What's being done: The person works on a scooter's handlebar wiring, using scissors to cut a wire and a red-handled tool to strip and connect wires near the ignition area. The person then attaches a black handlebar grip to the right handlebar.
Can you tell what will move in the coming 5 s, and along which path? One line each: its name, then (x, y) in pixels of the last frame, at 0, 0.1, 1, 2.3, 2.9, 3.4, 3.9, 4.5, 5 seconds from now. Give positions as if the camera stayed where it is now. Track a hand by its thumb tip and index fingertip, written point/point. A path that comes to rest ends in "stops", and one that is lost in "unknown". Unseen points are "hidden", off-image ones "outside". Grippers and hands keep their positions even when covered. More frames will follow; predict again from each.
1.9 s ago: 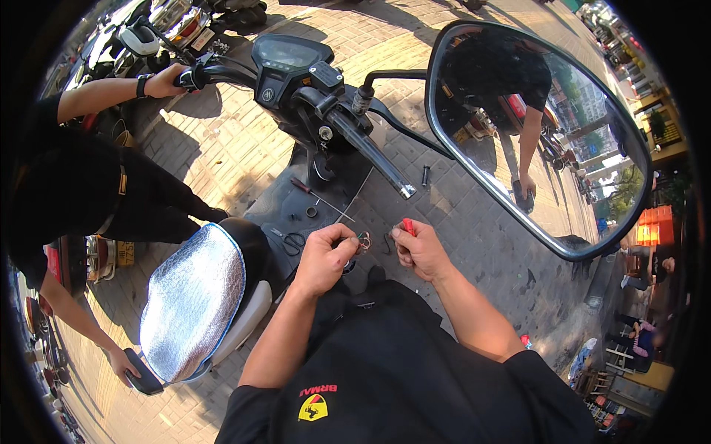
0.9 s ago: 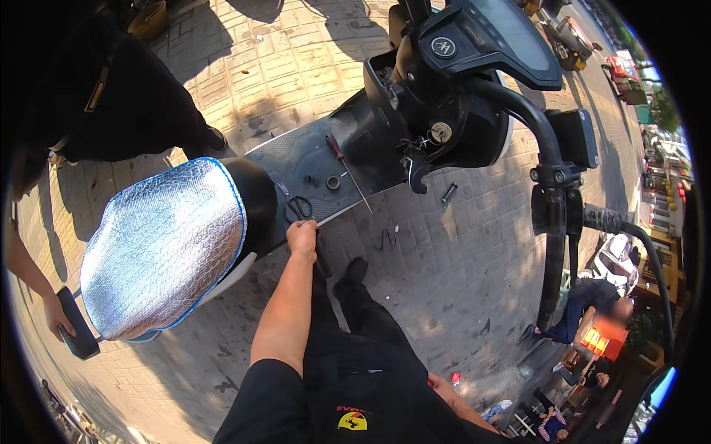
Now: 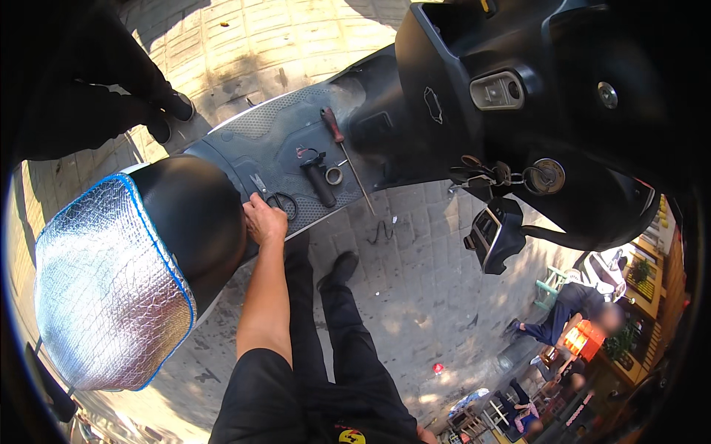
black-handled scissors: (272, 198) (272, 197) (457, 377) (561, 439) outside outside hidden hidden hidden
black switch housing with wires: (494, 234) (494, 234) (494, 234) (482, 342) (500, 366) (499, 358) (495, 354) (493, 350) (503, 353)
left hand: (273, 208)/(255, 196) (272, 210)/(255, 197) (436, 357)/(423, 356) (505, 325)/(525, 243) (510, 338)/(515, 318) (510, 332)/(515, 315) (508, 330)/(508, 308) (509, 324)/(508, 302) (504, 330)/(520, 314)
right hand: (406, 434)/(406, 426) (406, 433)/(405, 425) (424, 349)/(434, 338) (510, 333)/(517, 331) (525, 339)/(517, 333) (471, 402)/(484, 389) (476, 394)/(491, 381) (485, 380)/(497, 376) (467, 415)/(460, 403)

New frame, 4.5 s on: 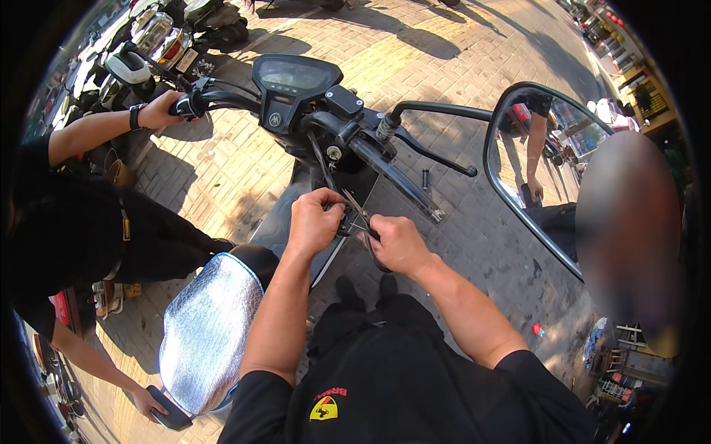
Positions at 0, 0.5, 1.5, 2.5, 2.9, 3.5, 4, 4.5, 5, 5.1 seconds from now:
black-handled scissors: (364, 222) (373, 247) (358, 225) (359, 224) (393, 237) (335, 259) (304, 245) stops
black switch housing with wires: (343, 219) (348, 217) (343, 216) (347, 216) (350, 215) (357, 200) (360, 208) (349, 208) (339, 207) (337, 206)
left hand: (339, 206)/(339, 201) (344, 210)/(345, 200) (340, 205)/(341, 201) (345, 205)/(341, 201) (349, 207)/(346, 198) (374, 217)/(355, 189) (358, 213)/(354, 196) (345, 204)/(347, 196) (337, 199)/(336, 193) (334, 199)/(332, 194)
right hand: (362, 234)/(379, 233) (362, 253)/(377, 260) (353, 237)/(370, 241) (355, 240)/(370, 236) (383, 226)/(397, 238) (336, 262)/(337, 258) (448, 322)/(449, 320) (428, 318)/(433, 316) (413, 307)/(415, 307) (414, 307)/(416, 307)

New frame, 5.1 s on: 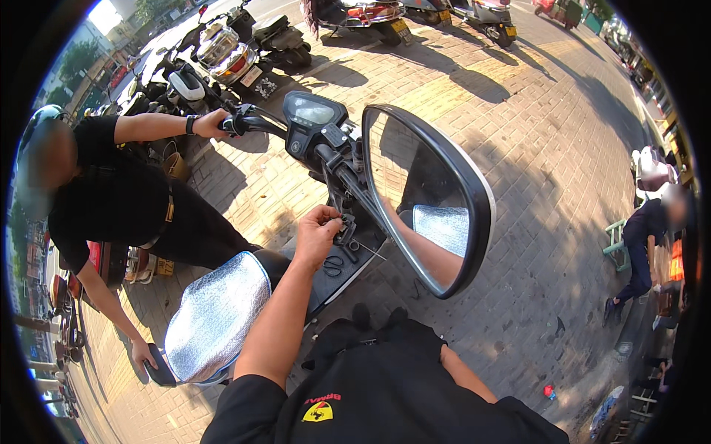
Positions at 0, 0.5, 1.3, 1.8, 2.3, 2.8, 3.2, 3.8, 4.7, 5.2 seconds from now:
red lighter: hidden hidden hidden (433, 349) (357, 229) (350, 212) (349, 217) (347, 224) (345, 233) (344, 232)
black switch housing with wires: (343, 228) (337, 229) (342, 229) (340, 230) (338, 231) (330, 229) (334, 231) (327, 228) stops
left hand: (340, 221)/(339, 216) (332, 219)/(329, 218) (337, 224)/(334, 208) (336, 224)/(333, 211) (333, 223)/(332, 213) (332, 224)/(330, 214) (332, 226)/(330, 215) (329, 225)/(326, 216) (326, 222)/(319, 214) (326, 222)/(316, 210)
right hand: (417, 343)/(420, 343) (415, 345)/(418, 344) (411, 347)/(414, 344) (434, 351)/(438, 342) (347, 233)/(349, 222) (337, 216)/(344, 219) (351, 219)/(352, 226) (333, 223)/(342, 224) (334, 234)/(352, 235) (332, 233)/(351, 235)

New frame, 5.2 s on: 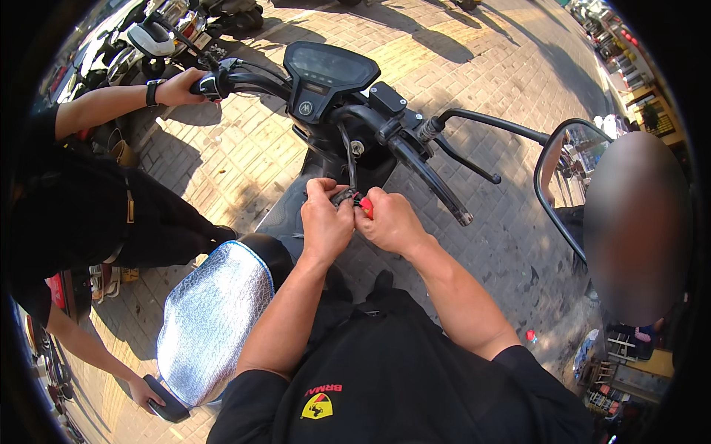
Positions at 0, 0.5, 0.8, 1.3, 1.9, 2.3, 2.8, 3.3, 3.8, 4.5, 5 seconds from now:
red lighter: (367, 206) (365, 207) (366, 208) (360, 199) (357, 212) (370, 211) (360, 199) (372, 178) (366, 202) stops
right hand: (354, 209)/(373, 209) (354, 212)/(372, 209) (356, 213)/(373, 208) (357, 201)/(359, 194) (362, 207)/(371, 202) (361, 214)/(363, 206) (353, 203)/(358, 196) (354, 181)/(367, 183) (356, 203)/(376, 209) (359, 204)/(374, 204) (362, 204)/(375, 200)

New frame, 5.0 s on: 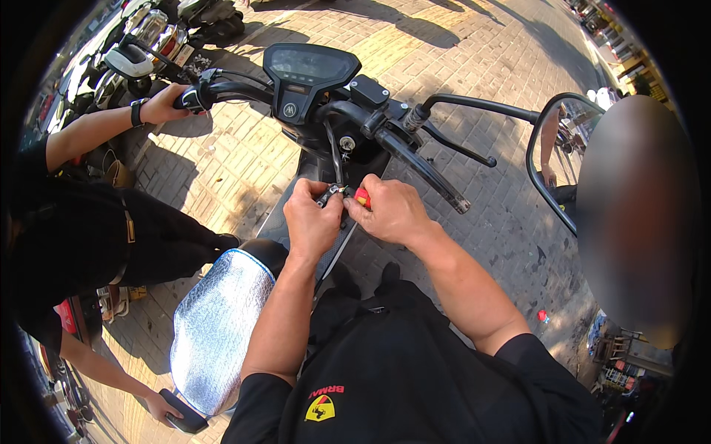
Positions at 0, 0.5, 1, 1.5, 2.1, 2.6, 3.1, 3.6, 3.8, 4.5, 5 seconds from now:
red lighter: (362, 198) (350, 192) (378, 201) (357, 182) (352, 188) (367, 198) (359, 195) (356, 192) (357, 192) (358, 188) (351, 192)
right hand: (356, 201)/(370, 196) (349, 196)/(354, 187) (363, 204)/(369, 200) (341, 193)/(343, 186) (345, 196)/(355, 190) (354, 199)/(371, 205) (353, 203)/(369, 201) (351, 199)/(368, 195) (350, 199)/(368, 195) (353, 193)/(353, 180) (360, 195)/(370, 187)

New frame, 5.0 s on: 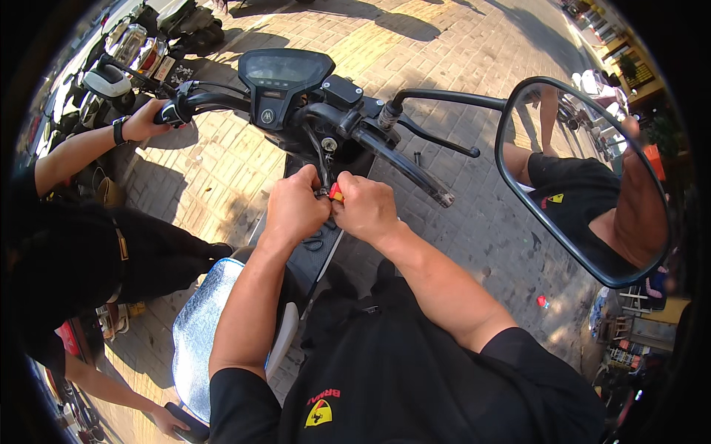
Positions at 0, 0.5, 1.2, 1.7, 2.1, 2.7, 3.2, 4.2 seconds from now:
red lighter: (336, 193) (469, 327) hidden hidden hidden hidden hidden hidden
black handlebar grip: hidden hidden (319, 217) (320, 217) (340, 256) (419, 255) (472, 227) (438, 197)
black switch housing with wires: (322, 194) (332, 208) (334, 184) stops
left hand: (317, 198)/(306, 191) (325, 208)/(316, 193) (331, 223)/(326, 229) (329, 217)/(321, 225) (336, 248)/(326, 244) (420, 247)/(390, 221) (425, 212)/(430, 208) (392, 197)/(394, 192)
right hand: (345, 195)/(354, 187) (464, 333)/(470, 333) (455, 342)/(461, 341) (457, 341)/(462, 341) (458, 354)/(461, 352) (448, 285)/(446, 275) (486, 245)/(473, 221) (460, 205)/(448, 201)

